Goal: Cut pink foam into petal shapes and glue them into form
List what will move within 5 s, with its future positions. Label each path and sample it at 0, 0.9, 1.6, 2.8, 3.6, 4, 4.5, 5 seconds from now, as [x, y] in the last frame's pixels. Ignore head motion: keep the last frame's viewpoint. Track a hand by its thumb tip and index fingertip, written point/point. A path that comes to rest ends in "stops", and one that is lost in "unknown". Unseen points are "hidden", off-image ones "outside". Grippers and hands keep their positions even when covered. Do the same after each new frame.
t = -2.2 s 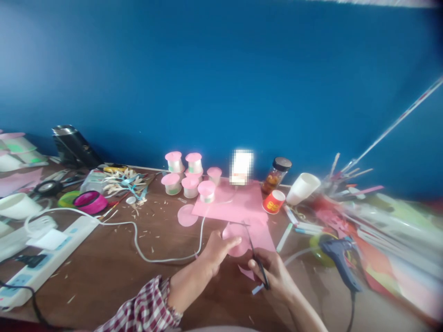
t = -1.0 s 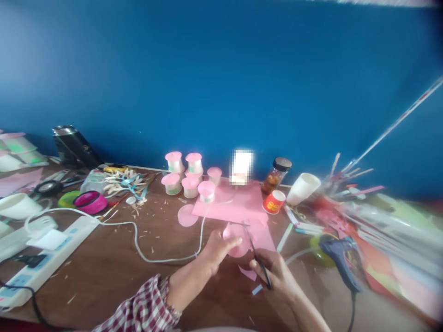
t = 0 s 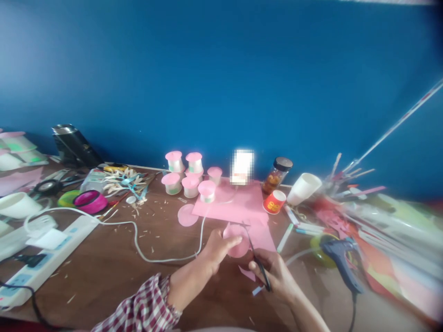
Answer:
right hand: [249, 262]/[250, 269] [249, 260]/[251, 268] [249, 261]/[251, 270] [250, 261]/[255, 271] [250, 263]/[260, 272] [251, 262]/[261, 272] [253, 260]/[256, 267] [253, 259]/[253, 249]

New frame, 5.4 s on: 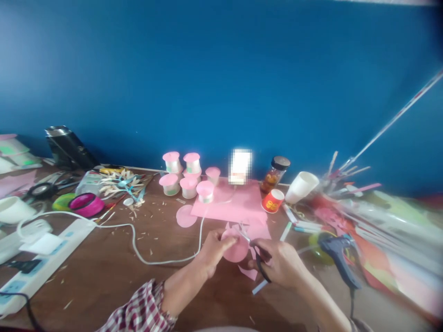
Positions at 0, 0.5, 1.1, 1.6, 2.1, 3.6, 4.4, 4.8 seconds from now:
right hand: [253, 260]/[253, 253] [253, 260]/[264, 261] [259, 257]/[265, 261] [263, 257]/[265, 261] [255, 254]/[256, 250] [265, 256]/[266, 259] [256, 258]/[265, 261] [254, 259]/[263, 261]

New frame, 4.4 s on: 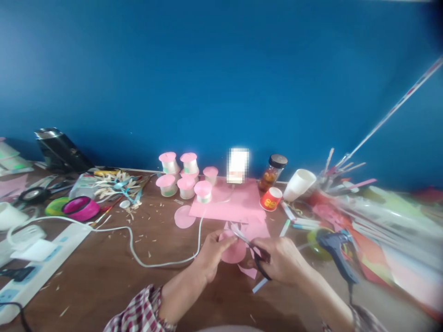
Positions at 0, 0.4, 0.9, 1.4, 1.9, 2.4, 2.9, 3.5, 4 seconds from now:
black-handled scissors: [251, 246] [250, 246] [251, 247] [251, 247] [261, 242] [271, 236] [273, 241] [271, 242] [276, 239]
pink foam circle: [233, 246] [232, 246] [232, 247] [232, 247] [231, 247] [182, 221] [184, 214] [182, 212] [186, 213]
left hand: [238, 236]/[239, 236] [238, 237]/[239, 238] [239, 236]/[240, 237] [239, 236]/[240, 237] [237, 234]/[238, 236] [186, 215]/[183, 205] [183, 211]/[180, 204] [179, 217]/[183, 214] [199, 219]/[201, 216]
right hand: [255, 257]/[264, 259] [253, 258]/[262, 260] [251, 260]/[262, 260] [250, 260]/[261, 261] [257, 246]/[257, 248] [267, 238]/[266, 232] [274, 246]/[268, 235] [272, 245]/[268, 237] [271, 241]/[270, 236]

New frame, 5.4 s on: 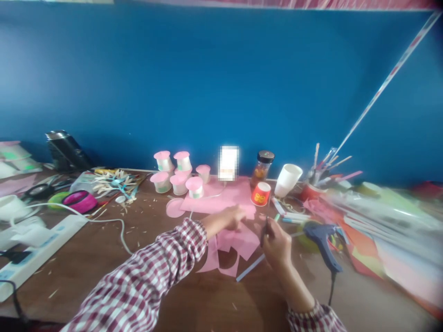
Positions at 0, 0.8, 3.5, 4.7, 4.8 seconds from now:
black-handled scissors: [267, 226] [266, 224] [269, 216] [240, 222] [236, 224]
small pink foam rectangle: [246, 236] [215, 197] [248, 224] [213, 204] [210, 203]
left hand: [241, 230]/[245, 224] [216, 203]/[215, 204] [193, 265]/[198, 270] unknown
right hand: [258, 223]/[260, 218] [256, 224]/[259, 216] [254, 218]/[258, 210] [230, 224]/[234, 217] [227, 228]/[231, 222]

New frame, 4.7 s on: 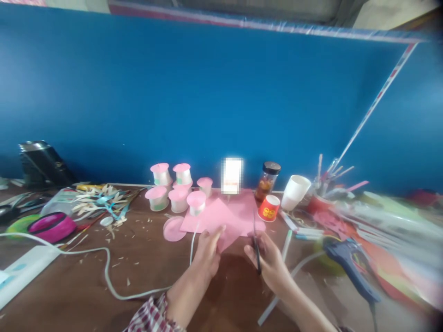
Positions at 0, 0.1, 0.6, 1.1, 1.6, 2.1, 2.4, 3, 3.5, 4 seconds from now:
black-handled scissors: [256, 243] [252, 248] [255, 243] [256, 242] [253, 249] [253, 266] [243, 263] [244, 252] [243, 257] [243, 255]
small pink foam rectangle: [220, 223] [217, 221] [215, 218] [214, 220] [228, 228] [234, 234] [228, 231] [213, 218] [215, 221] [217, 223]
right hand: [245, 248]/[248, 238] [243, 253]/[245, 244] [264, 241]/[243, 241] [245, 255]/[252, 240] [247, 252]/[253, 251] [241, 262]/[239, 261] [247, 265]/[240, 257] [240, 258]/[240, 251] [235, 266]/[235, 256] [234, 263]/[235, 255]

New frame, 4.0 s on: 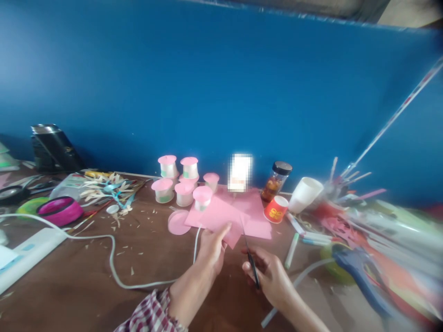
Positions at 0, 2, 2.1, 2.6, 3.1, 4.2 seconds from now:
small pink foam rectangle: [224, 220] [229, 226] [230, 227] [230, 227] hidden [232, 228]
left hand: [231, 222]/[226, 219] [239, 227]/[235, 225] stops
right hand: [240, 263]/[240, 254] [247, 253]/[243, 251] stops

